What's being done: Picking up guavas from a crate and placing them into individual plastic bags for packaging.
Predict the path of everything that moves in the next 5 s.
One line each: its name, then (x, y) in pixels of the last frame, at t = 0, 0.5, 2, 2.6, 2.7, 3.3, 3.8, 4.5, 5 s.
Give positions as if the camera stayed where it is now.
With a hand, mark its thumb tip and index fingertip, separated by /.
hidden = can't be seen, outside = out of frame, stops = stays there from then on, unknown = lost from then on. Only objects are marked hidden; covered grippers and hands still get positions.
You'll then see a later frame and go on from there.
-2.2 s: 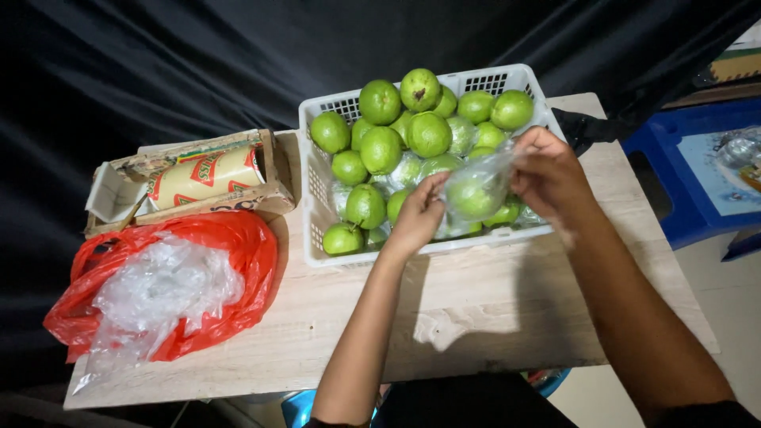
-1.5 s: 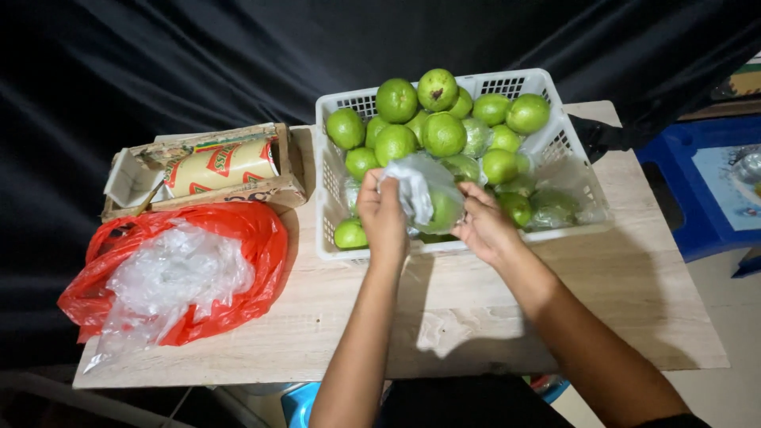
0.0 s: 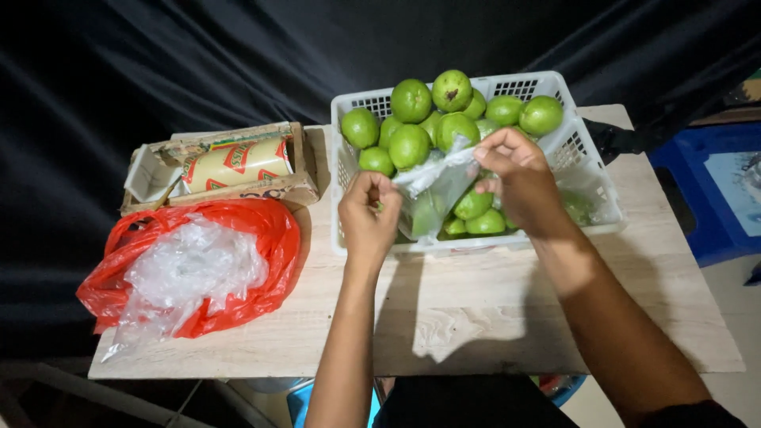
green guava: (427, 215) (441, 218) (419, 225) (416, 217) (419, 221) (429, 208) (436, 198) (381, 191) (362, 216)
clear plastic bag: (434, 190) (435, 193) (433, 179) (422, 175) (428, 172) (446, 184) (420, 189) (390, 233) (355, 259)
left hand: (389, 191)/(390, 189) (391, 163)/(392, 158) (428, 139)/(419, 146) (418, 127)/(421, 125) (432, 132)/(435, 127) (444, 147)/(451, 146) (404, 162)/(409, 167) (394, 221)/(368, 166) (363, 250)/(353, 217)
right hand: (477, 150)/(478, 147) (458, 168)/(456, 159) (468, 145)/(480, 116) (442, 173)/(429, 177) (428, 197)/(423, 205) (416, 206)/(416, 198) (418, 225)/(413, 183) (408, 167)/(389, 147) (367, 230)/(374, 185)

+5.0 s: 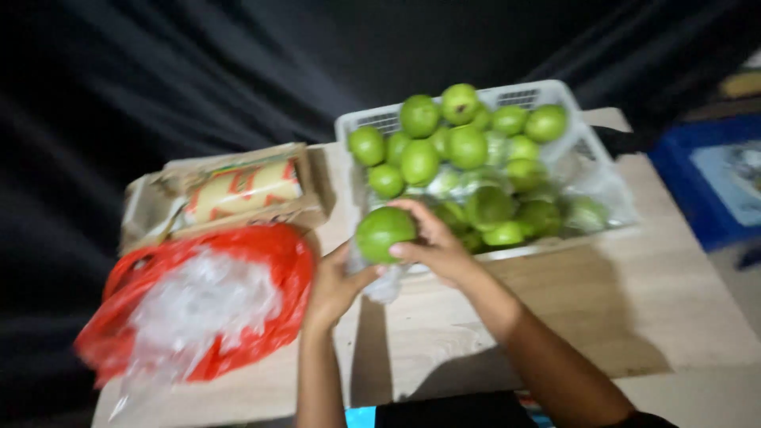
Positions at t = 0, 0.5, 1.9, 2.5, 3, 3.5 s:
green guava: (385, 234) (449, 201) (428, 224) (433, 234) (425, 236) (425, 236)
clear plastic bag: (378, 278) (193, 283) hidden hidden hidden hidden
left hand: (387, 269)/(372, 235) (212, 294)/(183, 290) (274, 256)/(274, 246) (434, 258)/(421, 224) (425, 246)/(410, 227) (418, 246)/(403, 234)
right hand: (392, 249)/(393, 201) (443, 210)/(460, 183) (426, 243)/(432, 201) (430, 252)/(434, 212) (615, 283)/(621, 301) unknown

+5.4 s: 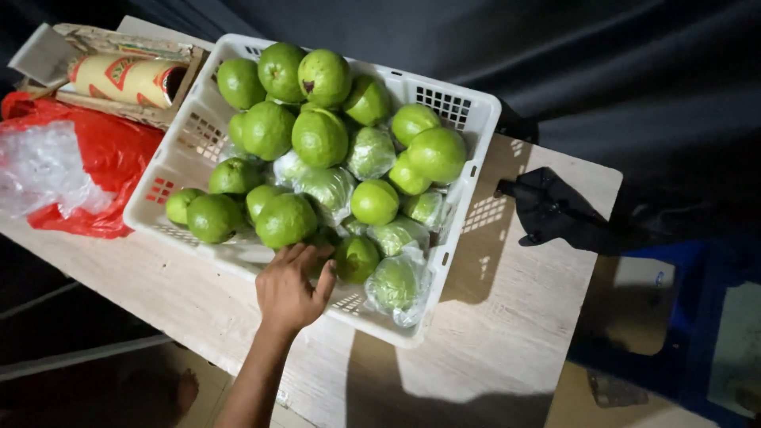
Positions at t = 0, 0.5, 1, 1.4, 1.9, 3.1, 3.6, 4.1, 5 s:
green guava: (396, 283) (396, 283) (396, 283) (396, 283) (396, 283) (313, 291) (274, 231) (270, 269) (199, 222)
clear plastic bag: (400, 289) (400, 289) (400, 289) (400, 289) (400, 289) (320, 280) (272, 197) (275, 237) (202, 199)
left hand: (335, 264)/(331, 257) (337, 263)/(334, 257) (334, 260)/(339, 255) (343, 275)/(334, 269) (348, 294)/(343, 282) (318, 326)/(324, 245) (261, 210)/(314, 197) (259, 238)/(270, 223) (181, 177)/(183, 174)

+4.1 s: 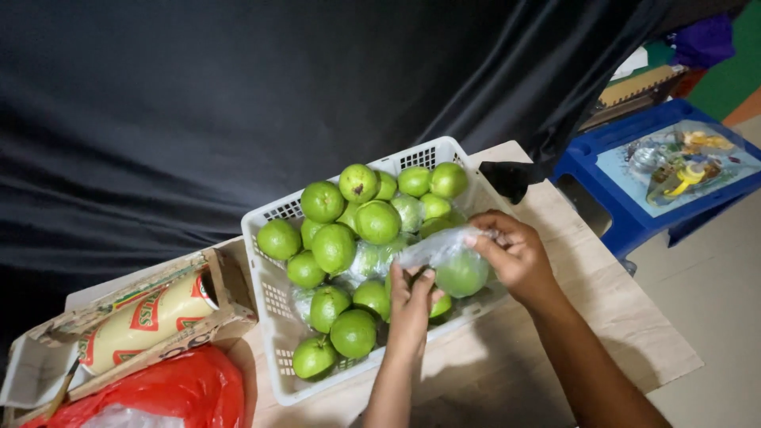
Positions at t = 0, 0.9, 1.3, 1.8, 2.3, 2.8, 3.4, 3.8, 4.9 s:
green guava: (461, 272) (413, 265) (403, 265) (403, 271) (401, 276) (397, 282) (400, 270) (403, 276) (435, 308)
clear plastic bag: (446, 252) (406, 247) (392, 247) (394, 253) (399, 258) (389, 265) (375, 252) (387, 264) (416, 286)
left hand: (430, 270)/(416, 267) (393, 236)/(394, 233) (357, 237)/(356, 230) (374, 235)/(373, 232) (375, 246)/(376, 230) (360, 251)/(357, 238) (315, 247)/(317, 243) (337, 261)/(337, 260) (406, 253)/(414, 241)
right hand: (470, 238)/(467, 230) (406, 235)/(410, 225) (415, 221)/(417, 218) (390, 231)/(387, 220) (391, 227)/(388, 220) (393, 230)/(391, 226) (418, 215)/(414, 210) (436, 212)/(434, 213) (434, 281)/(432, 273)

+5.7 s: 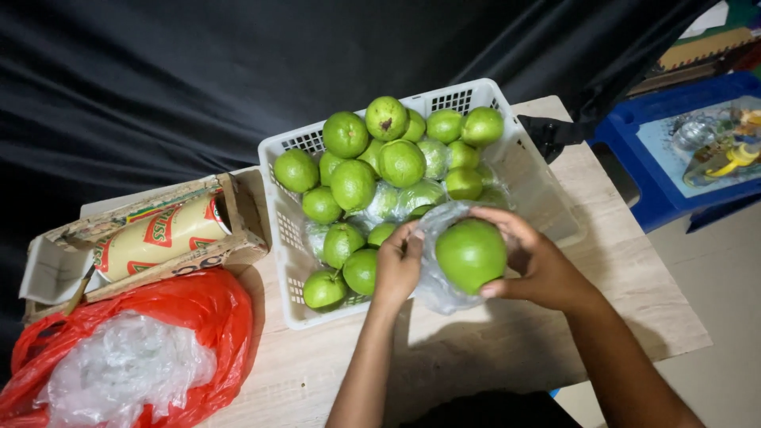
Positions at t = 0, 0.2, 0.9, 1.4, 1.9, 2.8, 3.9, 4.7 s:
green guava: (471, 253) (475, 240) (515, 179) (506, 190) (481, 199) (494, 170) (493, 164) (494, 158)
clear plastic bag: (438, 267) (453, 292) (104, 353) hidden hidden hidden hidden hidden
green guava: (421, 199) (421, 199) (421, 199) (421, 199) (421, 199) (421, 199) hidden (437, 213)
clear plastic bag: (420, 195) (420, 195) (420, 195) (420, 195) (420, 195) (420, 195) hidden (436, 189)
left hand: (423, 236)/(431, 225) (418, 236)/(433, 209) (116, 351)/(85, 342) (208, 310)/(182, 304) (208, 258)/(184, 241) (455, 190)/(436, 181) (437, 212)/(433, 216) (427, 183)/(427, 190)
right hand: (481, 298)/(478, 210) (509, 267)/(486, 191) (519, 202)/(509, 193) (516, 196)/(527, 173) (465, 219)/(498, 172) (487, 194)/(492, 149) (492, 188)/(487, 153) (439, 199)/(443, 185)

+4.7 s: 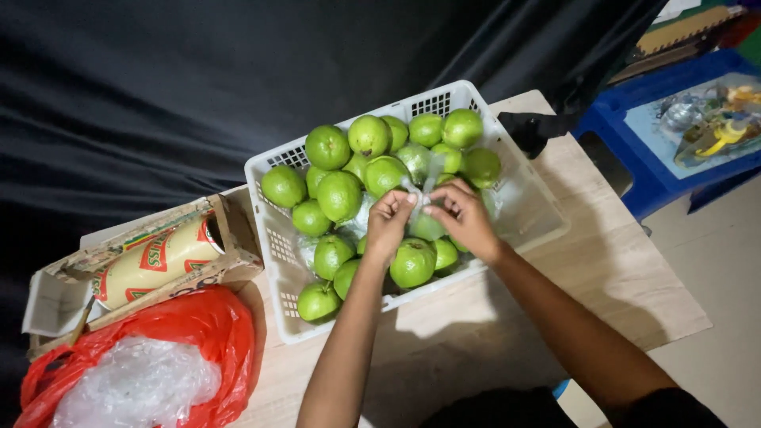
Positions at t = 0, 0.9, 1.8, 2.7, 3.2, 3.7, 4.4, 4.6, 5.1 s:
green guava: (427, 224) (420, 220) (422, 212) (419, 217) (419, 216) (416, 214) (411, 212) (416, 213) (460, 213)
clear plastic bag: (423, 200) (418, 205) (424, 198) (408, 203) (417, 200) (424, 178) (432, 194) (433, 193) (439, 194)
left hand: (414, 195)/(415, 202) (387, 193)/(392, 194) (418, 200)/(378, 175) (385, 206)/(384, 207) (387, 197)/(397, 203) (416, 167)/(442, 169) (474, 177)/(471, 186) (482, 183)/(478, 198) (409, 193)/(422, 194)
right hand: (428, 209)/(430, 196) (438, 202)/(435, 190) (467, 184)/(468, 182) (443, 197)/(452, 177) (453, 187)/(451, 168) (440, 200)/(435, 198) (440, 199)/(448, 201) (436, 193)/(447, 196) (450, 204)/(462, 206)

